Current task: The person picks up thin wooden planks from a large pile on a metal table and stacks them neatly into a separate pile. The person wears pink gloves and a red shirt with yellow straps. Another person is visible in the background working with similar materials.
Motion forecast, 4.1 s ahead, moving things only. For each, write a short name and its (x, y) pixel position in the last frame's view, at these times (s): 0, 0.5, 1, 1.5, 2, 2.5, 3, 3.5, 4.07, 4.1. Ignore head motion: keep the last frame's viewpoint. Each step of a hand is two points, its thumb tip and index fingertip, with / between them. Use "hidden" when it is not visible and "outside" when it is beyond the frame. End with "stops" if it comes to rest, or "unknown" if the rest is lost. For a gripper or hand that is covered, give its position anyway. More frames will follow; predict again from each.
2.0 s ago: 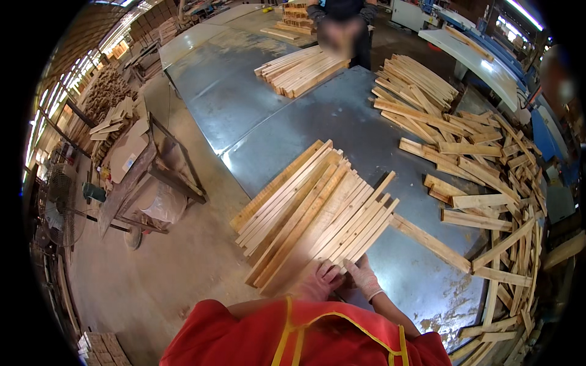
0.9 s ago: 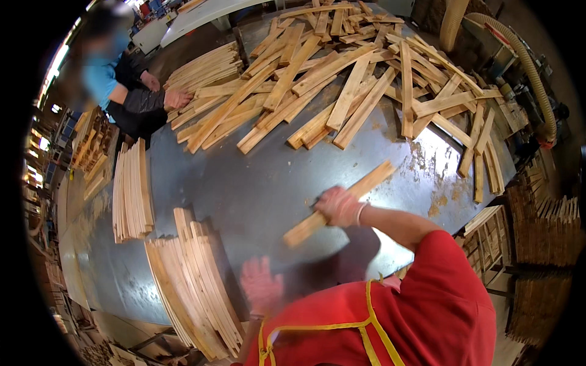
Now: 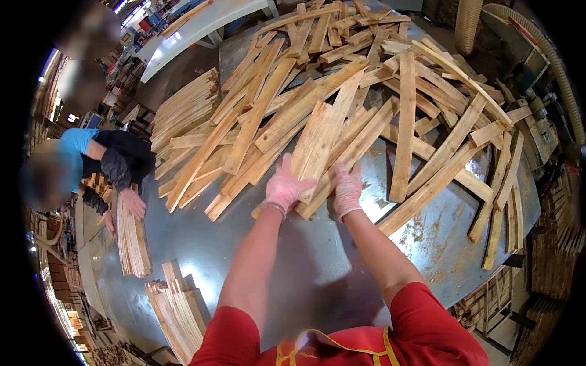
short wooden plank: (307, 146) (260, 292) (226, 301) hidden hidden hidden hidden hidden hidden hidden
bunch of wooden planks: (343, 146) (289, 260) (267, 285) (267, 284) (257, 291) (241, 314) (226, 322) (225, 342) hidden hidden
thin wooden plank: hidden (395, 145) (395, 145) (435, 167) (355, 197) (278, 311) (305, 239) (264, 283) (254, 321) (250, 324)
pair of wooden planks: hidden hidden hidden hidden hidden (370, 203) (342, 228) (325, 258) (277, 278) (273, 286)
left hand: (314, 180)/(287, 158) (273, 323)/(263, 305) (251, 321)/(228, 304) (231, 338)/(209, 328) (270, 328)/(254, 310) (255, 344)/(236, 325) (249, 341)/(225, 331) (304, 312)/(277, 294) (270, 339)/(268, 314) (265, 342)/(265, 316)
right hand: (338, 163)/(353, 158) (286, 307)/(289, 293) (253, 355)/(249, 336) (438, 165)/(452, 170) (395, 187)/(393, 185) (262, 285)/(264, 284) (259, 269)/(261, 246) (276, 294)/(279, 270) (274, 283)/(284, 264) (271, 288)/(281, 269)

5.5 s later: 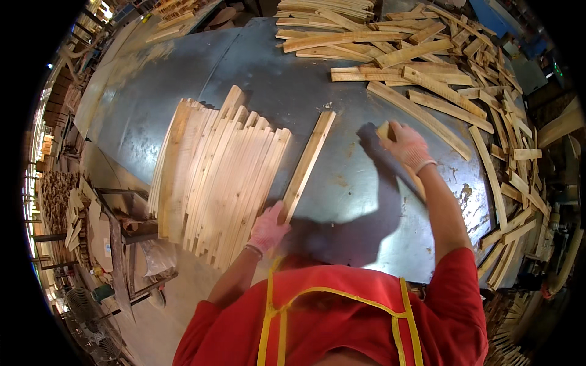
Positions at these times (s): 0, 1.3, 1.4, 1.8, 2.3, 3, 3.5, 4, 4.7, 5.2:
pair of wooden planks: (307, 169) (291, 189) hidden hidden hidden hidden hidden hidden hidden hidden
thin wooden plank: (419, 119) (403, 141) (388, 162) (308, 185) (284, 205) hidden hidden hidden hidden hidden
thin wooden plank: hidden (458, 213) (458, 213) (458, 213) (424, 221) (299, 165) (278, 199) hidden hidden hidden
thin wooden plank: hidden hidden hidden hidden (489, 194) (464, 205) (361, 201) (299, 193) (303, 205) hidden
thin wooden plank: hidden hidden hidden hidden hidden (481, 182) (481, 182) (494, 183) (461, 160) (357, 185)
brownish wooden plank: hidden hidden hidden hidden hidden hidden (479, 157) (479, 157) (479, 157) (377, 195)
left hand: (287, 227)/(279, 202) (256, 227)/(250, 202) (275, 219)/(265, 197) (303, 204)/(294, 190) (333, 222)/(320, 192) (291, 213)/(280, 197) (308, 227)/(293, 201) (268, 229)/(266, 216) (382, 233)/(380, 210) (331, 237)/(327, 225)
right hand: (382, 141)/(392, 125) (401, 156)/(409, 147) (381, 170)/(387, 166) (342, 219)/(342, 209) (396, 222)/(401, 203) (446, 216)/(447, 196) (358, 149)/(359, 147) (435, 172)/(439, 171) (451, 172)/(448, 169) (391, 194)/(396, 177)

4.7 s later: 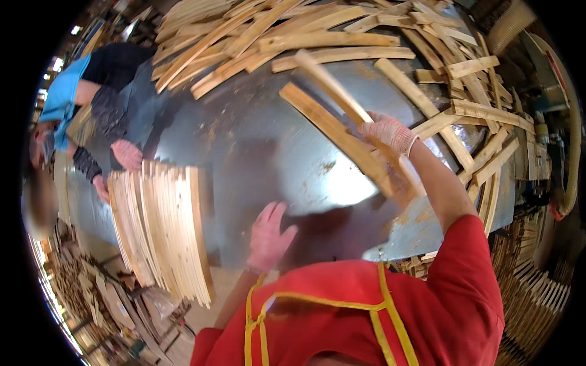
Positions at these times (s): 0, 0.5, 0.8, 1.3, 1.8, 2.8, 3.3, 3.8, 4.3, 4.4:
thin wooden plank: (355, 112) (230, 199) (203, 223) (204, 227) hidden hidden hidden hidden hidden hidden
brownish wooden plank: (337, 137) (285, 184) (288, 184) (259, 167) (220, 202) (214, 215) hidden hidden hidden hidden
thin wooden plank: (435, 124) (435, 124) (423, 122) (368, 111) (339, 135) (234, 197) hidden hidden hidden hidden
thin wooden plank: (490, 113) (490, 113) (490, 113) (490, 113) (490, 113) (238, 217) (211, 225) (223, 235) hidden hidden
thin wooden plank: hidden hidden hidden hidden hidden (392, 164) (418, 141) (257, 236) (231, 230) (231, 230)
left hand: (292, 228)/(282, 205) (244, 248)/(239, 237) (214, 264)/(196, 250) (276, 230)/(253, 208) (228, 257)/(217, 241) (236, 259)/(214, 249) (231, 258)/(211, 244) (212, 301)/(201, 298) (213, 305)/(223, 299) (195, 310)/(210, 298)
right hand: (354, 130)/(356, 124) (283, 186)/(290, 162) (376, 159)/(380, 140) (327, 120)/(319, 91) (278, 151)/(278, 132) (234, 206)/(244, 206) (408, 141)/(434, 131) (265, 253)/(265, 241) (276, 195)/(284, 176) (313, 159)/(325, 137)

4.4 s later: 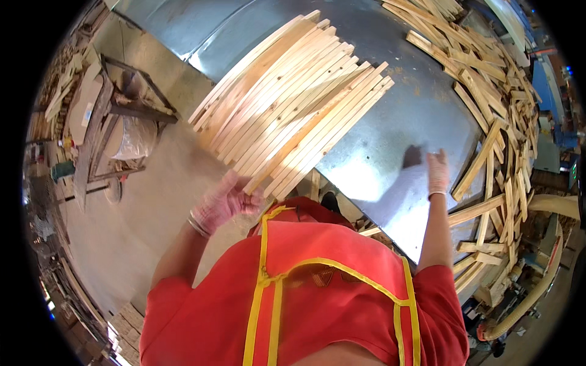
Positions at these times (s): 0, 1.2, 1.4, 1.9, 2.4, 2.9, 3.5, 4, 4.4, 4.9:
bundle of pale wooden planks: (313, 128) (309, 130) (310, 126) (317, 119) (348, 122) (391, 92) (325, 128) (309, 124) (319, 117) (312, 120)
thin wooden plank: hidden hidden hidden hidden hidden hidden (462, 138) (445, 118) (433, 105) (342, 136)
left hand: (240, 177)/(258, 178) (266, 137)/(257, 108) (265, 118)/(257, 90) (241, 184)/(246, 187) (344, 122)/(317, 106) (359, 93)/(352, 48) (273, 158)/(275, 146) (236, 180)/(243, 181) (238, 154)/(242, 151) (260, 155)/(256, 145)
right hand: (429, 153)/(440, 148) (364, 128)/(373, 98) (360, 135)/(373, 117) (338, 128)/(346, 115) (355, 117)/(364, 114) (391, 108)/(425, 78) (345, 150)/(358, 141) (417, 102)/(432, 85) (446, 130)/(454, 110) (334, 127)/(347, 119)

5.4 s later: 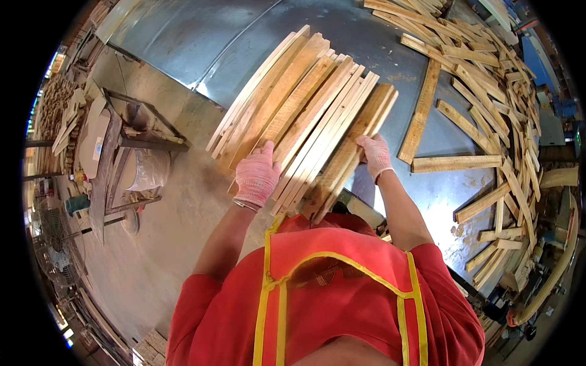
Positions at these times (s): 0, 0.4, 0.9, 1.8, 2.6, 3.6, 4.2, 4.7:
bundle of pale wooden planks: (325, 142) (325, 142) (315, 132) (238, 88) (259, 57) (239, 75) outside outside
thin wooden plank: (353, 156) (350, 114) hidden hidden hidden hidden hidden hidden
thin wooden plank: (421, 110) (421, 110) (421, 110) (421, 110) (351, 42) (248, 53) hidden hidden
thin wooden plank: (343, 151) (363, 140) (441, 143) (441, 143) (436, 126) (258, 91) hidden hidden
thin wooden plank: hidden hidden hidden (465, 119) (465, 119) (465, 119) (422, 126) (395, 125)
thin wooden plank: hidden hidden hidden hidden (489, 99) (489, 99) (489, 99) (458, 136)
left hand: (278, 169)/(268, 146) (340, 168)/(328, 145) (239, 126)/(223, 117) (176, 72)/(168, 68) (321, 83)/(326, 89) (220, 113)/(210, 92) (322, 143)/(331, 112) (337, 137)/(345, 119)
right hand: (359, 138)/(364, 139) (370, 130)/(373, 130) (331, 150)/(344, 136) (279, 75)/(282, 64) (431, 129)/(451, 120) (282, 93)/(283, 91) (402, 131)/(399, 116) (439, 150)/(454, 150)

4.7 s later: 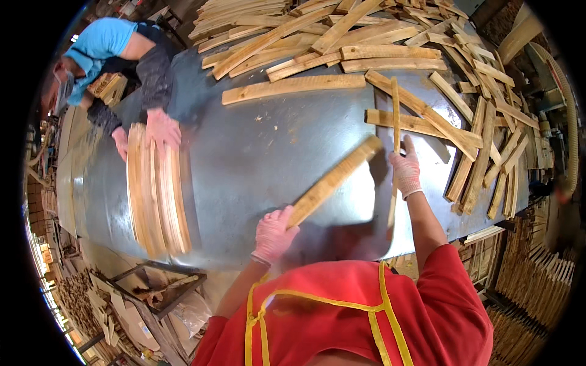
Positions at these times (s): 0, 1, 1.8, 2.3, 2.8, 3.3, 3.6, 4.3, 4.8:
thin wooden plank: (330, 185) (240, 183) (210, 198) (211, 215) (209, 200) (205, 214) (205, 214) (209, 192) hidden
thin wooden plank: (395, 156) (288, 198) (214, 198) (214, 218) (215, 201) (212, 215) (212, 215) (215, 193) hidden
thin wooden plank: (426, 112) (426, 112) (369, 147) (241, 211) (222, 204) (220, 217) (220, 217) (220, 194) hidden
thin wooden plank: hidden hidden (391, 142) (391, 142) (396, 142) (350, 186) (313, 189) (222, 199) hidden
thin wooden plank: hidden hidden (416, 109) (416, 109) (416, 109) (405, 117) (387, 119) (230, 198) hidden
left hand: (294, 229)/(288, 208) (242, 234)/(229, 221) (227, 246)/(210, 239) (214, 244)/(217, 240) (231, 247)/(207, 231) (328, 226)/(324, 199) (296, 240)/(291, 220) (246, 253)/(214, 239) (235, 248)/(210, 228)
right hand: (390, 155)/(405, 137) (304, 194)/(299, 197) (356, 142)/(366, 115) (237, 216)/(241, 206) (371, 142)/(365, 125) (399, 130)/(394, 112) (385, 133)/(385, 114) (223, 220)/(226, 209) (450, 146)/(457, 147)

